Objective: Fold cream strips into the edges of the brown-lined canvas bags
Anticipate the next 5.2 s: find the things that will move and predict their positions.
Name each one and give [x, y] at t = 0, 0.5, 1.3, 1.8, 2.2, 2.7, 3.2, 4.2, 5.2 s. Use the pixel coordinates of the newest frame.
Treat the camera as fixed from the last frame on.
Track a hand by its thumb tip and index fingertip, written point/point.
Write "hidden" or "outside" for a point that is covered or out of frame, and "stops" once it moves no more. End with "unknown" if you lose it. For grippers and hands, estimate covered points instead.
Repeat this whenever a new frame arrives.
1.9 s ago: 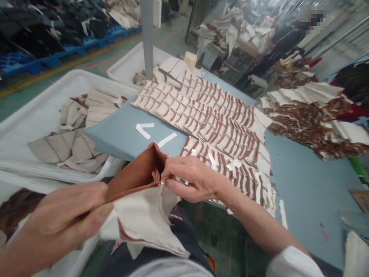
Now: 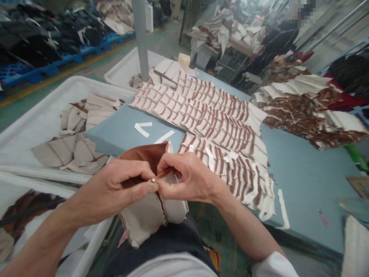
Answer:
brown-lined canvas bag: [152, 197] [152, 199] [148, 199] [157, 196] [150, 189] [142, 177] [147, 180] [155, 178] [150, 179]
left hand: [154, 183]/[149, 196] [147, 185]/[148, 200] [140, 178]/[147, 187] unknown
right hand: [158, 183]/[163, 179] [158, 187]/[158, 188] [158, 184]/[158, 186] [152, 182]/[160, 180] [155, 179]/[156, 181] [158, 178]/[159, 177] [168, 166]/[175, 167] [152, 165]/[162, 164] [142, 169]/[156, 170]

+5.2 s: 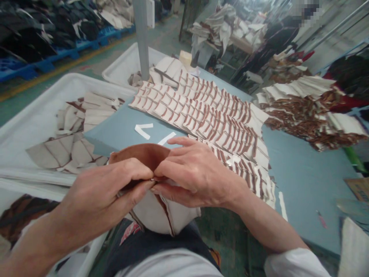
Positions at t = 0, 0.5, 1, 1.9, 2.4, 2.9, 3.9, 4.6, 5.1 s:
brown-lined canvas bag: [157, 196] [166, 199] [169, 199] [161, 210] [158, 205] [161, 204] [137, 181] [173, 217] [170, 205]
left hand: [142, 177]/[145, 187] [133, 187]/[154, 192] unknown
right hand: [149, 187]/[163, 185] [153, 198]/[165, 190] [161, 183]/[166, 189] [190, 183]/[191, 180] [167, 194]/[175, 191] [150, 202]/[159, 176] [168, 183]/[167, 185] [162, 201]/[172, 185] [168, 216]/[170, 205]

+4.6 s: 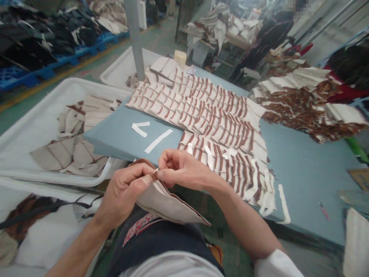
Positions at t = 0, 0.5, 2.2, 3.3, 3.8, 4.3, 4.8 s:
brown-lined canvas bag: [161, 200] [161, 193] [164, 177] [150, 175] [152, 171] [146, 181] [140, 184]
cream strip: [190, 149] [190, 149] [189, 156] [177, 140] [160, 137] [147, 153] [144, 155]
left hand: [152, 175]/[153, 190] [160, 195]/[153, 212] [171, 175]/[167, 187] [149, 165]/[146, 173] [146, 158]/[147, 175] [140, 166]/[146, 179] [140, 168]/[150, 178]
right hand: [149, 184]/[161, 172] [156, 199]/[162, 193] [188, 148]/[192, 147] [173, 146]/[176, 149] [160, 146]/[165, 162] [149, 159]/[156, 171] [158, 162]/[153, 170]

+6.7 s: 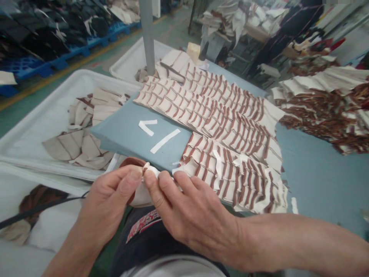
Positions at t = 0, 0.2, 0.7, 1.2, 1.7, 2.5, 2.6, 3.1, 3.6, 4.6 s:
brown-lined canvas bag: [140, 189] [139, 194] [127, 179] [134, 179] [153, 210] [156, 241] [159, 240] [162, 248] [164, 241] [156, 230]
cream strip: [152, 171] [149, 174] [148, 182] [149, 180] [160, 194] [163, 230] [166, 233] [171, 253] [172, 261] [163, 232]
left hand: [141, 168]/[151, 179] [143, 180]/[147, 179] [144, 183]/[152, 180] [140, 175]/[148, 180] [143, 192]/[151, 200] [147, 217]/[154, 217] [146, 217]/[156, 215] [140, 228]/[158, 236] [147, 226]/[153, 237] unknown
right hand: [160, 194]/[146, 173] [157, 199]/[144, 174] [157, 193]/[143, 177] [160, 182]/[144, 173] [170, 167]/[164, 150] [149, 232]/[180, 218] [153, 230]/[182, 221] [154, 258]/[170, 235] [166, 248]/[172, 235] [157, 217]/[164, 217]

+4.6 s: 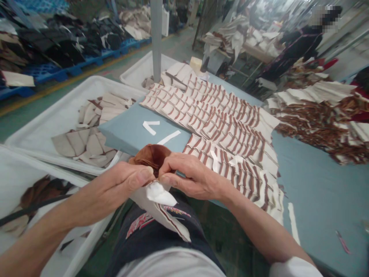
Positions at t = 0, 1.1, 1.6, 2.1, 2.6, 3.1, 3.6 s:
brown-lined canvas bag: [155, 192] [155, 191] [157, 188] [154, 185] [157, 174] [158, 167] [155, 153]
cream strip: [160, 195] [159, 197] [156, 200] [153, 195] [153, 184] [157, 161] [158, 158]
right hand: [156, 180]/[162, 187] [158, 176]/[164, 185] [143, 177]/[166, 189] [135, 175]/[164, 182] [134, 164]/[165, 173] [154, 136]/[165, 154] [159, 132]/[160, 144]

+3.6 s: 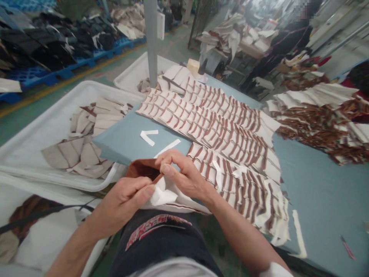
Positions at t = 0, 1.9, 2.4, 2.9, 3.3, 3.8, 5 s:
brown-lined canvas bag: [159, 189] [123, 178] [114, 197] [138, 202] [153, 213] [136, 188] [138, 176]
cream strip: [163, 195] hidden [128, 194] [142, 200] [156, 208] [146, 177] [151, 162]
right hand: [162, 167]/[163, 174] [154, 191]/[157, 177] [137, 193]/[137, 196] [150, 214]/[157, 214] [160, 196]/[166, 204] [150, 187]/[155, 190] [193, 173]/[194, 172]

